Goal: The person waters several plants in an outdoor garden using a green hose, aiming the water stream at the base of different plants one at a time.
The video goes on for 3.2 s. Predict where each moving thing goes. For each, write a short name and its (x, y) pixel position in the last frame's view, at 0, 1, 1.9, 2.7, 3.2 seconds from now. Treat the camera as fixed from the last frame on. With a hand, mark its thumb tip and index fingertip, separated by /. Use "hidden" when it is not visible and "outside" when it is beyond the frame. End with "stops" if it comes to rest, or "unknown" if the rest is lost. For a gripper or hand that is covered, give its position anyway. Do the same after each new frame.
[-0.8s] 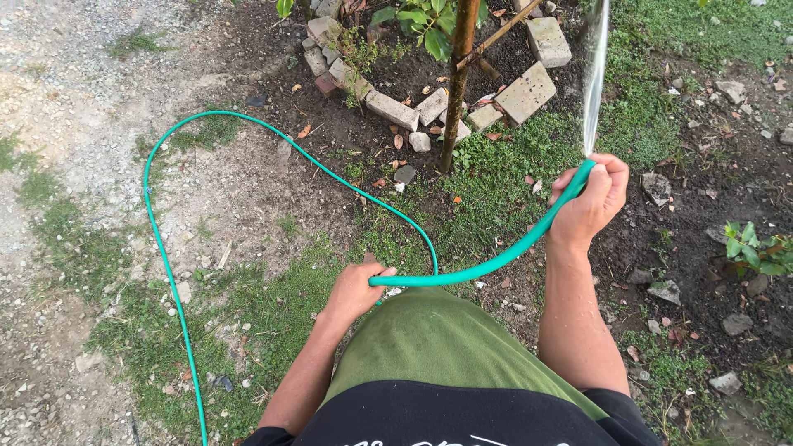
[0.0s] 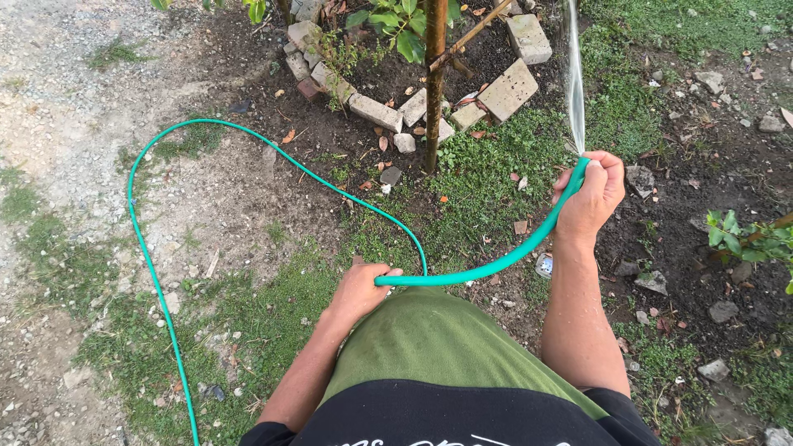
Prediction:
green garden hose: (498, 265) (579, 281) (591, 308) stops
left hand: (399, 273)/(385, 287) (478, 280)/(462, 291) (507, 283)/(493, 293) (513, 278)/(497, 288) (514, 277)/(500, 287)
right hand: (595, 163)/(586, 157) (650, 173)/(640, 171) (636, 224)/(622, 219) stops

